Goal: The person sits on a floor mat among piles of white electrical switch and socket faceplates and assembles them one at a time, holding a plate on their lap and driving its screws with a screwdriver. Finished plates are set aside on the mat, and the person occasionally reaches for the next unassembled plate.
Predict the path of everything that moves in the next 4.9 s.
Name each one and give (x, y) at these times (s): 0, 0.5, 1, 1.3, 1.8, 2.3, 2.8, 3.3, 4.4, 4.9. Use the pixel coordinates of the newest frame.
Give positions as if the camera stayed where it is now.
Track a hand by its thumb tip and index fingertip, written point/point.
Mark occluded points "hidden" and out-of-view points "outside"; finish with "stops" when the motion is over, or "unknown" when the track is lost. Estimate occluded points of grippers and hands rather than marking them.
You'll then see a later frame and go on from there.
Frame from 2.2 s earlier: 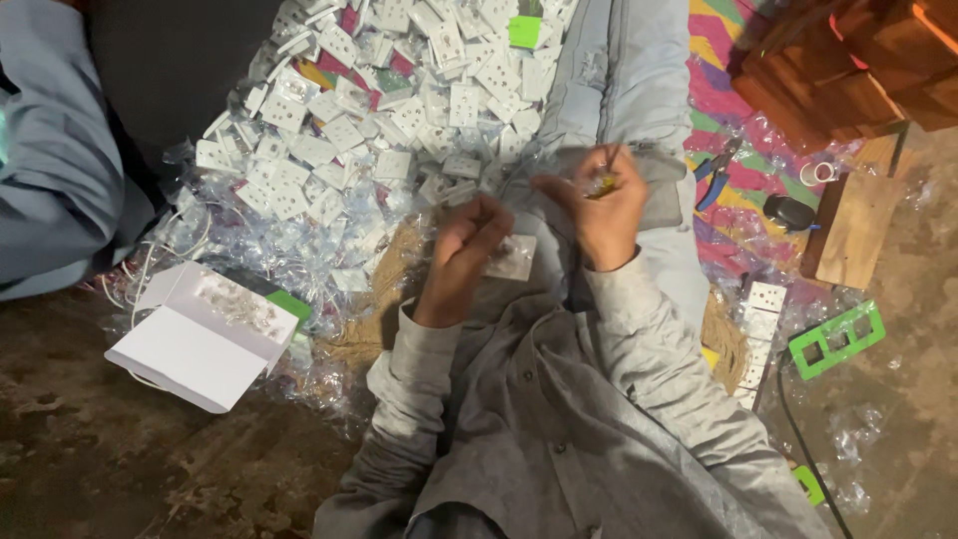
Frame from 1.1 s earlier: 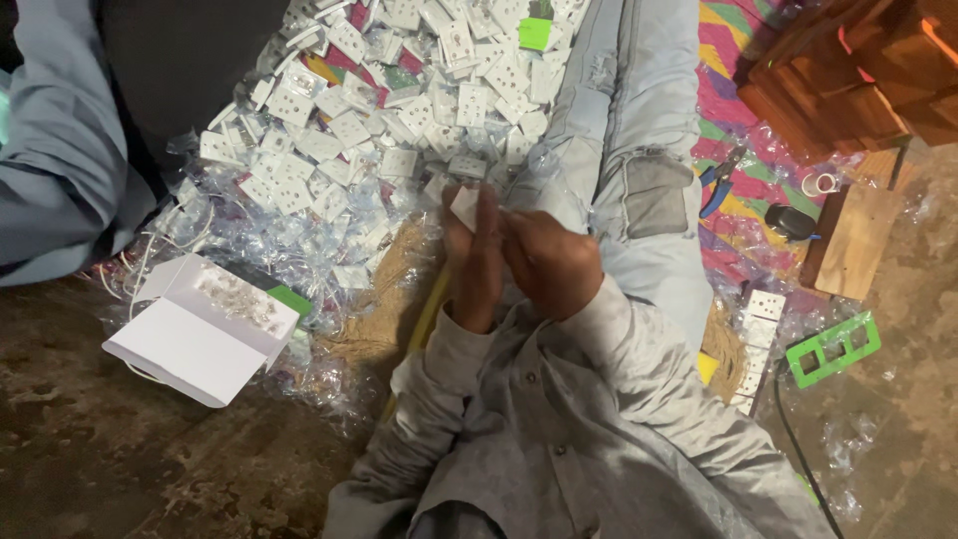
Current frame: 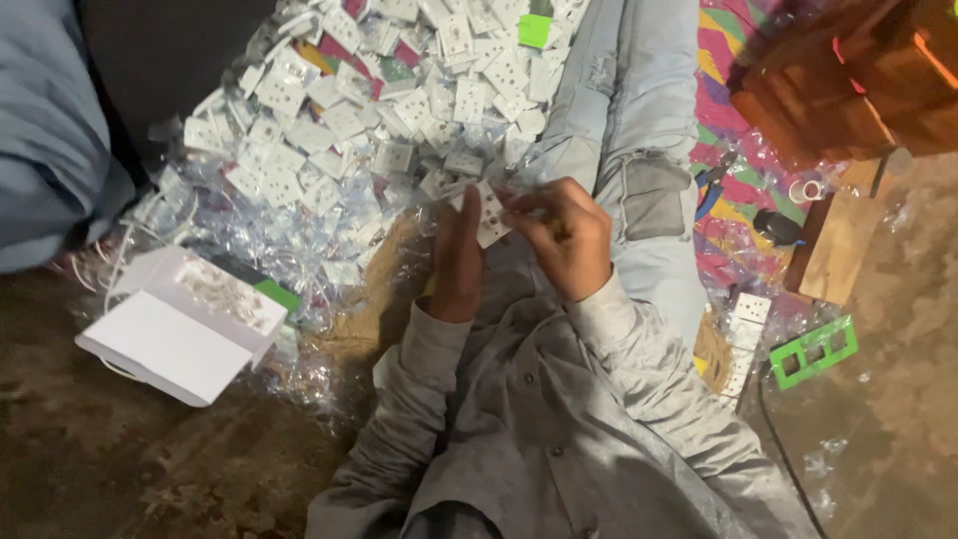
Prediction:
yellow-handled screwdriver: (558, 228) (592, 228) (485, 224) (545, 196) (597, 175) (551, 191) (520, 208) hidden hidden hidden
white socket plate: (486, 214) (508, 190) (507, 195) (506, 198) (479, 217) (503, 222) (500, 232) hidden hidden hidden
clear plastic wrapper: (497, 207) (509, 185) (510, 183) (510, 182) (547, 158) hidden hidden hidden hidden hidden
left hand: (464, 195)/(482, 185) (485, 168)/(505, 156) (508, 169)/(518, 152) (496, 181)/(510, 162) (462, 184)/(482, 195) (485, 190)/(504, 198) (474, 201)/(469, 177) (366, 177)/(370, 178) (412, 152)/(384, 116) (308, 90)/(317, 80)
right hand: (514, 216)/(521, 203) (554, 193)/(562, 196) (427, 201)/(426, 180) (507, 205)/(516, 184) (562, 163)/(565, 168) (495, 193)/(504, 155) (490, 220)/(487, 200) unknown

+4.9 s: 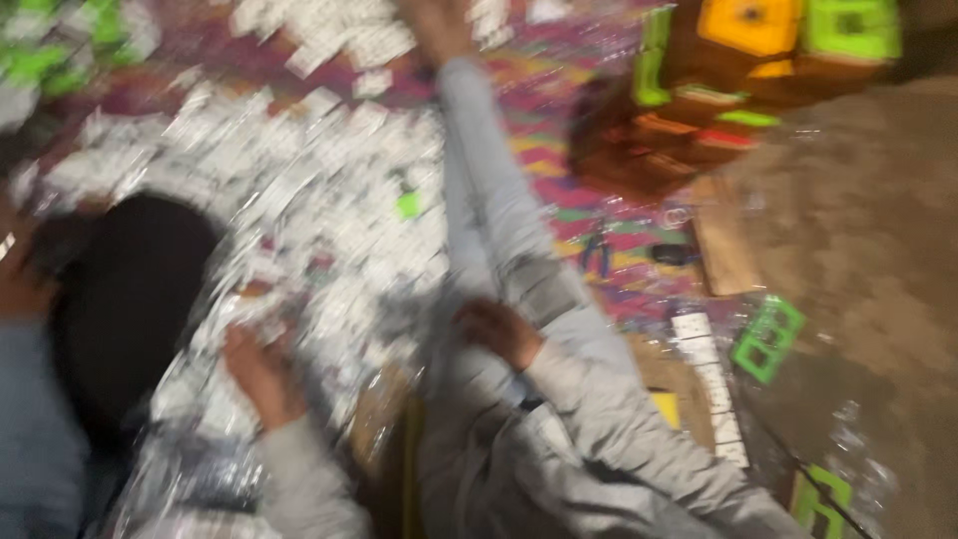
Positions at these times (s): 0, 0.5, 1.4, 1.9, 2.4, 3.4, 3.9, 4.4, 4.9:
yellow-handled screwdriver: hidden (468, 348) (458, 354) (483, 362) (498, 370) hidden hidden hidden hidden
white socket plate: hidden hidden (415, 341) (440, 336) (456, 348) (444, 338) (439, 333) (430, 359) (630, 79)
clear plastic wrapper: hidden hidden (415, 341) (440, 336) (456, 348) (444, 338) (439, 333) (431, 355) (638, 73)
switch box with lime green cover: (850, 27) (850, 27) (850, 27) (850, 27) (850, 27) (850, 27) (850, 27) (850, 27) outside
left hand: (246, 332)/(252, 320) (366, 311)/(388, 329) (374, 333)/(404, 337) (419, 331)/(411, 321) (468, 348)/(452, 333) (334, 286)/(356, 249) (305, 262)/(301, 252) (423, 334)/(434, 347) (624, 55)/(630, 45)
right hand: (465, 329)/(456, 321) (454, 350)/(453, 330) (445, 358)/(448, 343) (451, 356)/(473, 351) (465, 374)/(485, 360) (448, 351)/(436, 328) (458, 317)/(443, 315) (676, 182)/(674, 178) (833, 27)/(842, 34)

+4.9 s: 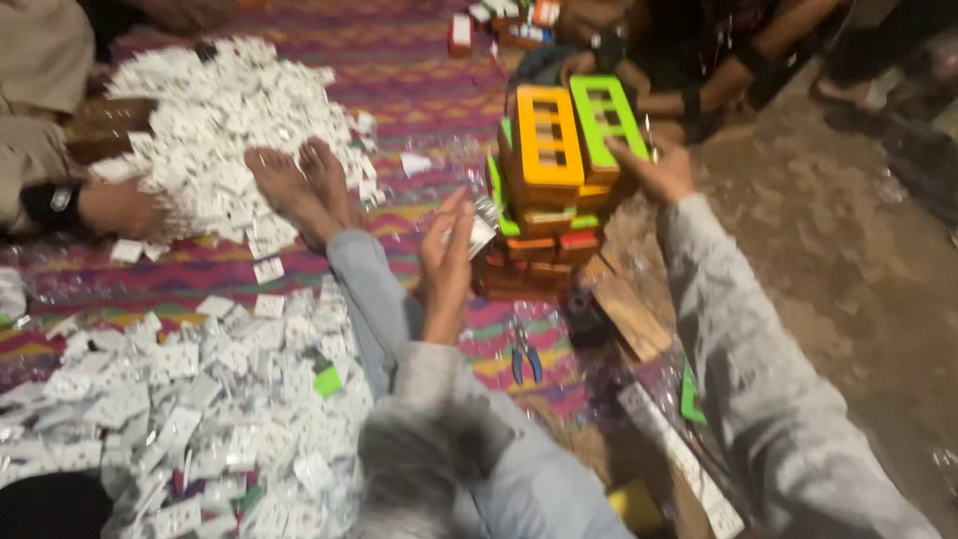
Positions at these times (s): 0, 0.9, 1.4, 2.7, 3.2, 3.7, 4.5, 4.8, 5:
yellow-handled screwdriver: hidden hidden hidden (456, 355) (448, 383) (453, 394) (445, 408) hidden hidden
white socket plate: (477, 231) (485, 249) (337, 441) outside outside hidden hidden hidden hidden
clear plastic wrapper: (482, 225) hidden hidden outside outside hidden hidden hidden hidden
switch box with orange cover: (548, 138) (470, 170) (299, 373) hidden hidden hidden hidden hidden hidden
switch box with lime green cover: (608, 120) (540, 179) (355, 324) hidden hidden hidden hidden hidden hidden
left hand: (463, 217)/(468, 205) (472, 234)/(478, 236) (312, 425)/(272, 404) outside outside outside outside outside outside
right hand: (616, 145)/(627, 144) (578, 211)/(600, 199) (395, 350)/(397, 324) (432, 344)/(429, 347) (425, 388)/(427, 389) (422, 400)/(426, 402) (413, 407)/(409, 403) (485, 333)/(483, 323) (527, 264)/(529, 241)

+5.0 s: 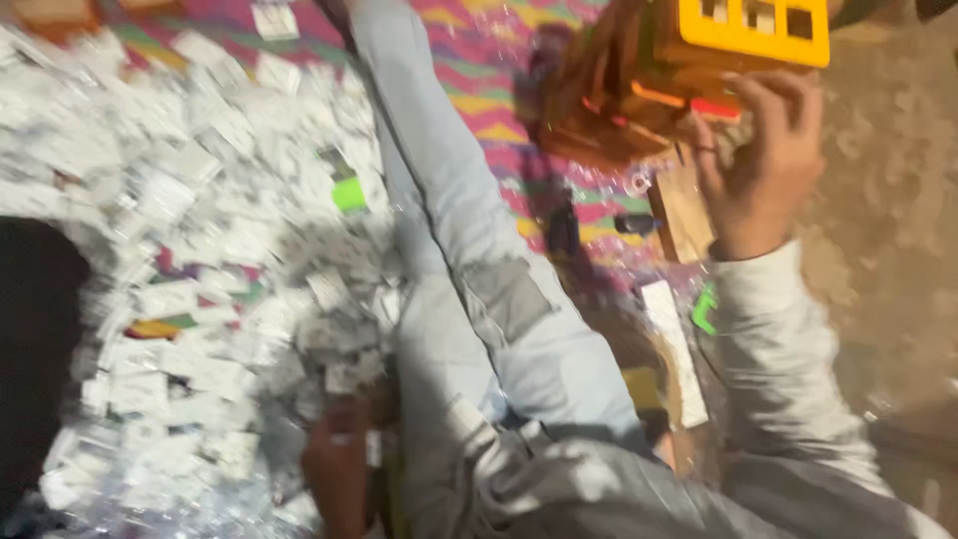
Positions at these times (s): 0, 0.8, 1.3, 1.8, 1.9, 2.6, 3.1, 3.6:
switch box with orange cover: (753, 25) (753, 25) hidden hidden hidden (635, 47) (494, 92) (241, 68)
left hand: (360, 409)/(350, 411) (113, 371)/(102, 380) (364, 414)/(377, 425) (366, 413)/(382, 426) (366, 414)/(382, 425) (363, 404)/(367, 405) (336, 416)/(332, 422) outside
right hand: (693, 121)/(725, 89) outside outside outside outside outside (474, 40)/outside (224, 22)/outside

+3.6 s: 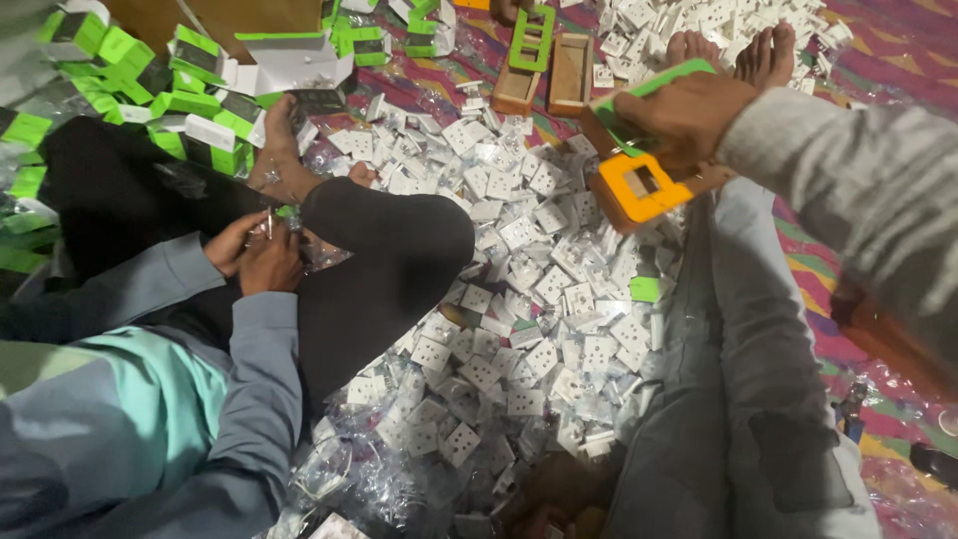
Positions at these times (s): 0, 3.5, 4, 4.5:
switch box with orange cover: (651, 184) (560, 166) stops
switch box with green cover: (647, 105) (563, 128) stops

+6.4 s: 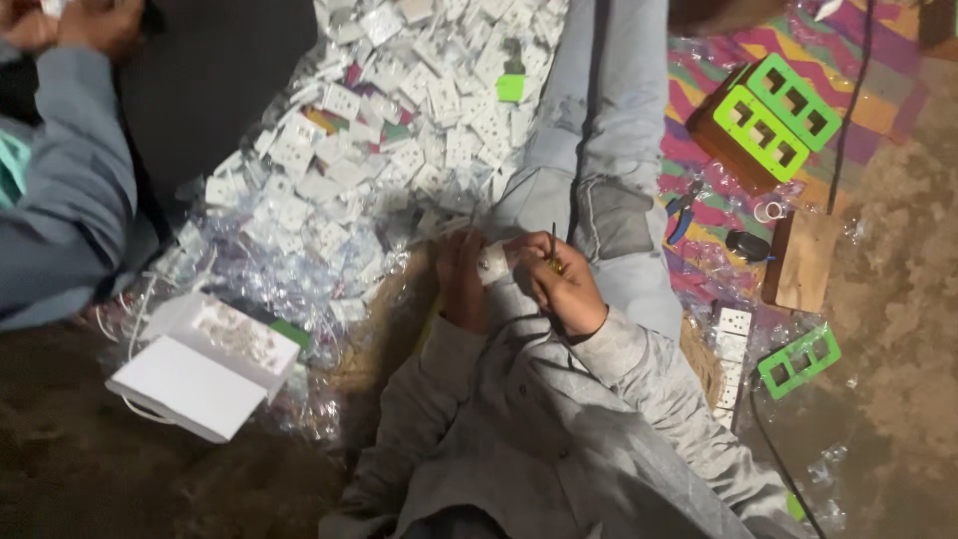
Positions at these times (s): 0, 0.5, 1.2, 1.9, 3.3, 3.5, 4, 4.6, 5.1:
yellow-handled screwdriver: (554, 260) (549, 252) (584, 260) (583, 255) (643, 307) (676, 278) (625, 302) (619, 300) (636, 287)
white socket plate: (495, 264) (501, 268) (521, 267) (528, 241) (544, 254) (553, 249) (574, 259) (554, 261) (586, 263)
clear plastic wrapper: (501, 260) (509, 262) (533, 264) (544, 239) (671, 260) (654, 253) (573, 246) hidden hidden
left hand: (475, 242)/(481, 243) (478, 250)/(485, 250) (488, 243)/(508, 248) (496, 242)/(512, 217) (568, 251)/(566, 241) (563, 247)/(558, 234) (594, 255)/(589, 248) (578, 274)/(557, 251) (594, 278)/(582, 247)
right hand: (526, 255)/(510, 249) (522, 255)/(521, 242) (559, 247)/(547, 244) (551, 244)/(546, 228) (655, 255)/(660, 262) (656, 256)/(659, 261) (571, 278)/(595, 240) (588, 278)/(581, 276) (617, 261)/(608, 267)

